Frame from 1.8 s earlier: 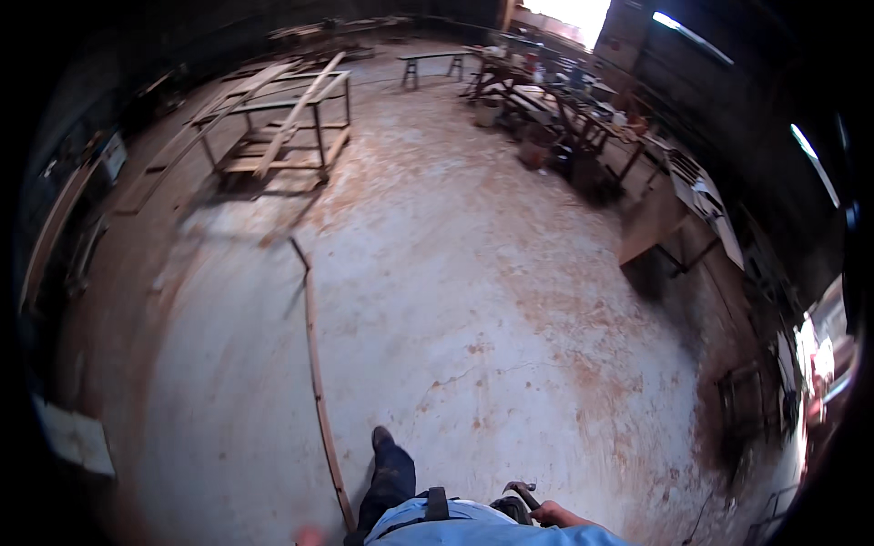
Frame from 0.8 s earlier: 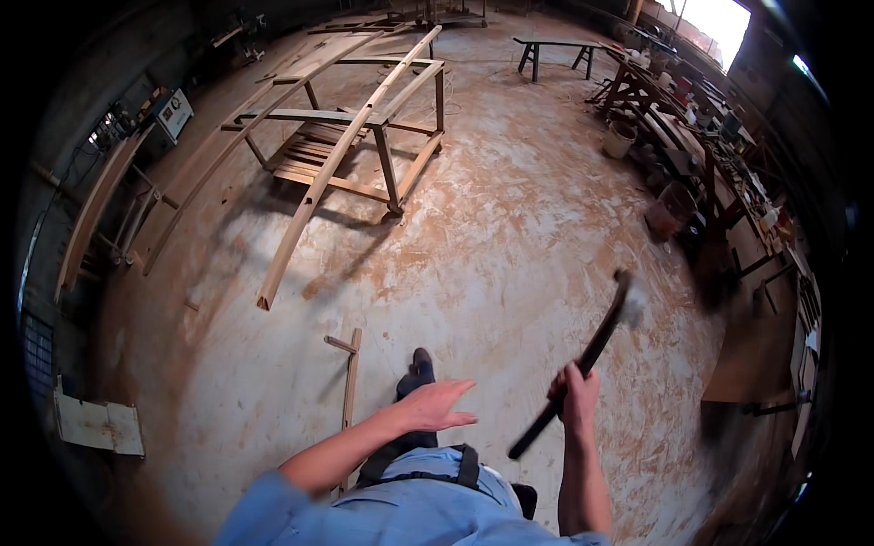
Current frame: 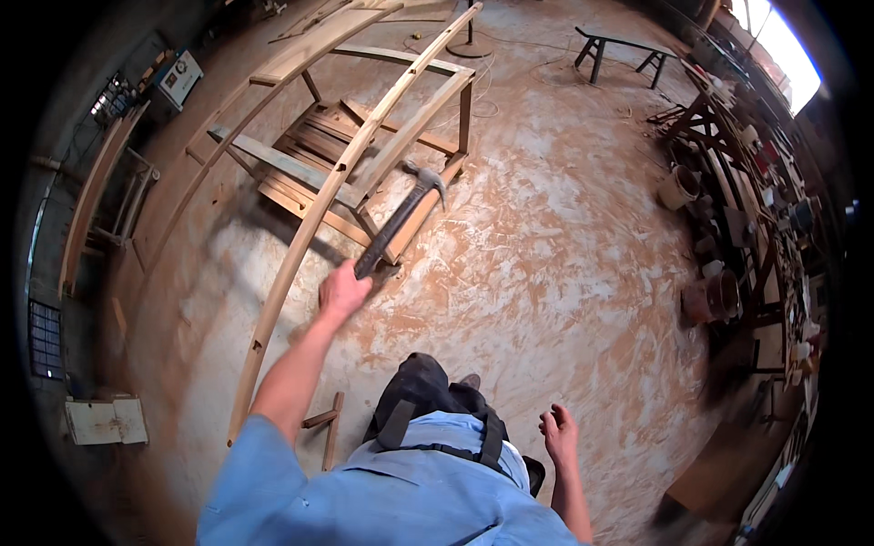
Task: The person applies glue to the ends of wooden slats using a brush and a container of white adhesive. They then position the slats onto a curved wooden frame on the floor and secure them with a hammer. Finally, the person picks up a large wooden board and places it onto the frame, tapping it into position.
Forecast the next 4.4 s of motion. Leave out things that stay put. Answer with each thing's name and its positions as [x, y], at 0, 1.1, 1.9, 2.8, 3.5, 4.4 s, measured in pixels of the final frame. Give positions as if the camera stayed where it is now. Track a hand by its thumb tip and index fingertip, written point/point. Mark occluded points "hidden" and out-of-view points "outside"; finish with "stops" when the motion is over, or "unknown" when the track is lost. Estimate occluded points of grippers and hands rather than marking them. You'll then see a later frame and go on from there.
left hand: [366, 280]/[358, 271] [373, 190]/[357, 175] [594, 184]/[588, 184] [733, 168]/[730, 165] [746, 167]/[748, 164] [756, 157]/[757, 167]
right hand: [547, 414]/[552, 405] [591, 323]/[587, 332] [693, 307]/[687, 311] [742, 284]/[738, 286] [748, 281]/[743, 283] [775, 223]/[771, 227]

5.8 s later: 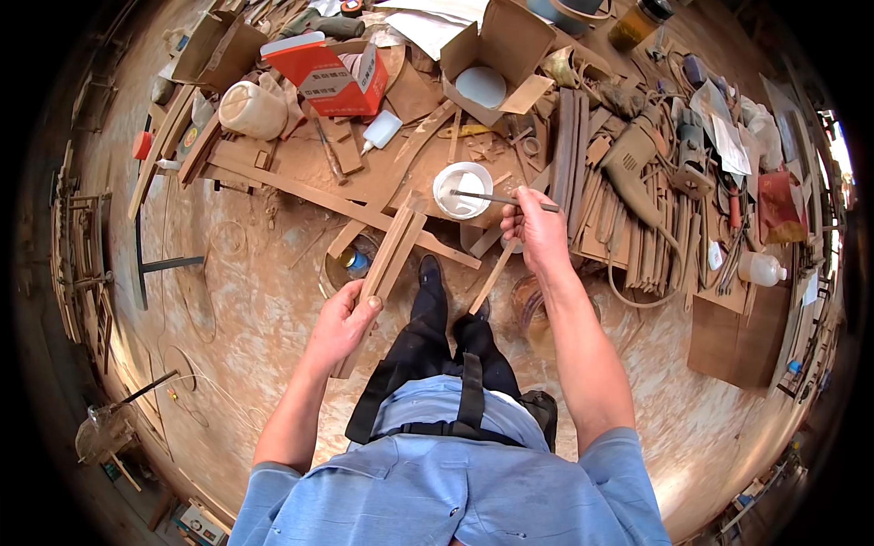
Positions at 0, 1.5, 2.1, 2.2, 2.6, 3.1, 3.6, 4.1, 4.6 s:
short grooved wooden slat: [381, 277] [396, 283] [393, 265] [395, 264] [396, 258] [398, 260] stops
thin dark glue brush: [505, 201] [518, 229] [528, 224] [522, 224] [531, 226] [524, 235] [499, 261] [521, 252] [498, 269]
left hand: [376, 298]/[379, 289] [386, 298]/[392, 291] [384, 291]/[383, 274] [386, 292]/[381, 273] [387, 293]/[371, 263] [383, 299]/[365, 263] [379, 294]/[363, 260] [375, 292]/[361, 264] [390, 302]/[369, 276]
right hand: [518, 189]/[511, 197] [563, 221]/[540, 228] [575, 216]/[548, 225] [569, 216]/[544, 225] [578, 222]/[551, 229] [540, 240]/[533, 236] [500, 277]/[506, 265] [530, 272]/[531, 259] [503, 297]/[508, 275]

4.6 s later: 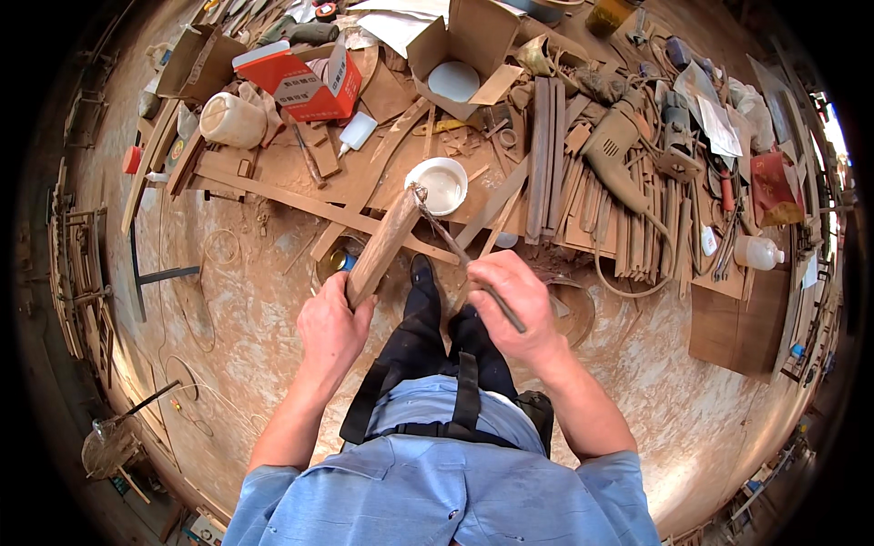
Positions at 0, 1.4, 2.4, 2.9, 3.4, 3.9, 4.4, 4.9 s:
short grooved wooden slat: [377, 255] [344, 266] [294, 237] [305, 239] [308, 245] [313, 238] [315, 237] [323, 234]
thin dark glue brush: [468, 263] [502, 212] [506, 191] [492, 235] [490, 248] [503, 246] [504, 251] [519, 229]
left hand: [368, 301]/[346, 277] [335, 302]/[315, 270] [285, 249]/[289, 226] [298, 264]/[288, 221] [301, 274]/[285, 232] [305, 251]/[297, 222] [306, 245]/[301, 220] [304, 240]/[310, 231]
right hand: [475, 292]/[477, 269] [501, 215]/[498, 211] [536, 179]/[526, 188] [496, 233]/[494, 231] [494, 249]/[496, 249] [508, 252]/[505, 247] [512, 257]/[508, 252] [572, 221]/[540, 230]

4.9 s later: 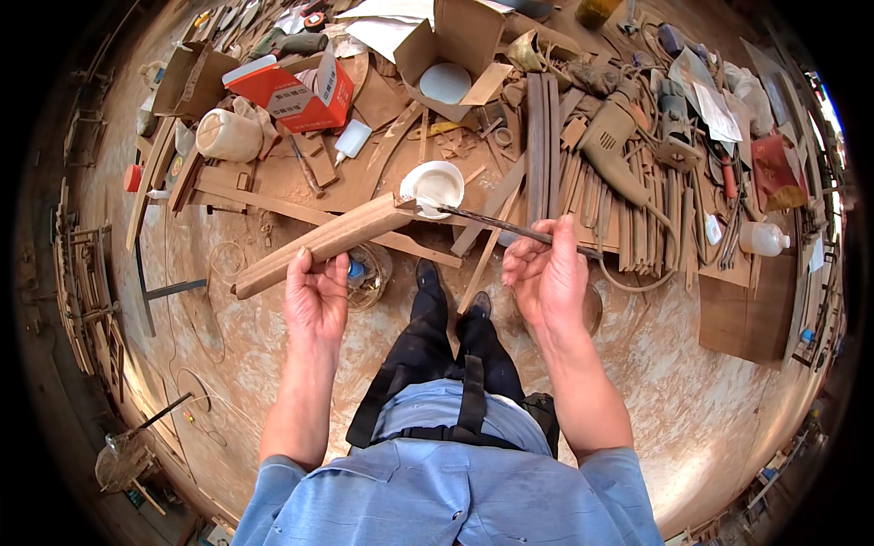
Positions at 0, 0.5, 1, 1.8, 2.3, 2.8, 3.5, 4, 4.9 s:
short grooved wooden slat: [322, 244] [327, 252] [333, 250] [340, 243] [329, 246] [321, 255] [330, 241] [311, 252] [291, 264]
thin dark glue brush: [516, 229] [507, 239] [499, 240] [465, 255] [496, 242] [477, 262] [486, 234] [512, 238] [480, 223]
left hand: [304, 251]/[309, 241] [310, 253]/[316, 248] [312, 246]/[322, 246] [319, 243]/[334, 239] [313, 250]/[322, 240] [317, 260]/[315, 244] [303, 254]/[317, 238] [306, 275]/[290, 241] [300, 282]/[272, 255]
right hand: [570, 218]/[538, 230] [546, 222]/[519, 232] [540, 231]/[506, 234] [459, 272]/[466, 254] [500, 254]/[493, 238] [480, 271]/[474, 258] [515, 230]/[489, 229] [547, 240]/[518, 233] [507, 216]/[486, 212]

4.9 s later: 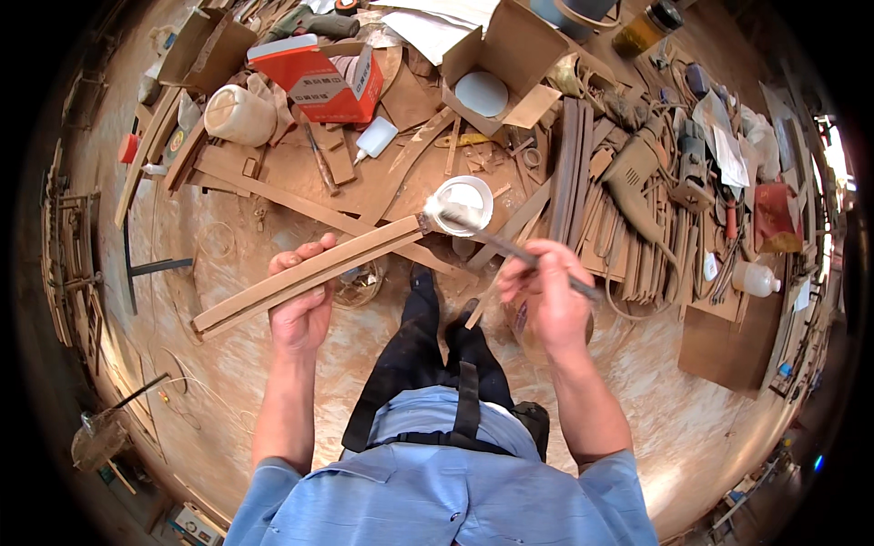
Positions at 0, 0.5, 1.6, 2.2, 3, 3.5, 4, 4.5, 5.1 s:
short grooved wooden slat: [311, 274] [244, 325] outside outside outside outside outside stops
thin dark glue brush: [520, 254] [502, 198] hidden hidden hidden hidden hidden hidden hidden
left hand: [321, 295]/[292, 263] [253, 348]/[228, 307] outside outside outside outside outside outside outside
right hand: [549, 251]/[526, 242] [550, 190]/[539, 194] [384, 499]/[391, 495] outside outside outside outside outside outside

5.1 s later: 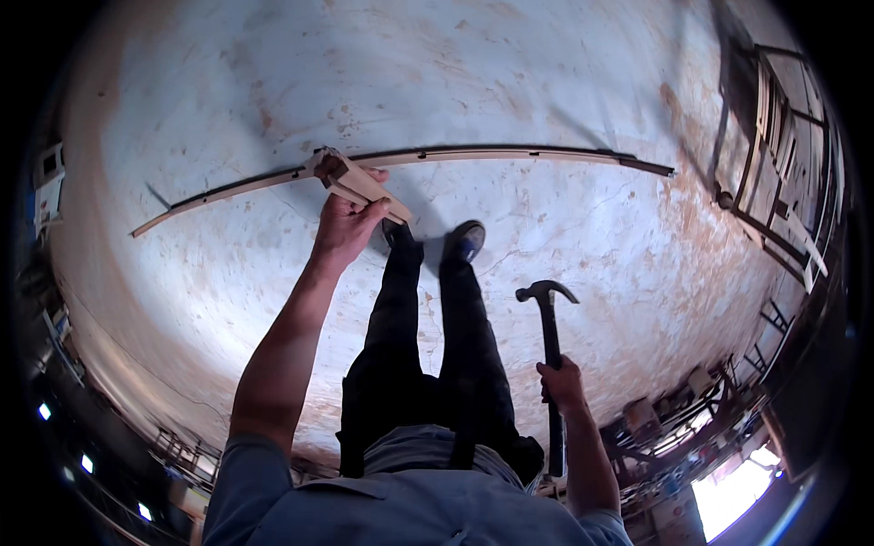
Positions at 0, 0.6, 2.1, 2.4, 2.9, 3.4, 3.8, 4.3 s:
claw hammer with black handle: [552, 358] [500, 339] [476, 318] [468, 292] [431, 229] [430, 225] [427, 228] [428, 235]
short grooved wooden slat: [361, 186] [395, 172] [406, 164] stops
left hand: [384, 205]/[379, 172] [395, 180]/[395, 161] [405, 176]/[406, 156] [413, 175]/[415, 156] [408, 177]/[408, 155] stops
right hand: [538, 366]/[546, 370] [483, 356]/[491, 362] [461, 335]/[469, 340] [459, 309]/[469, 308] [430, 245]/[442, 245] [425, 238]/[442, 243] [421, 241]/[439, 243] [420, 247]/[439, 249]

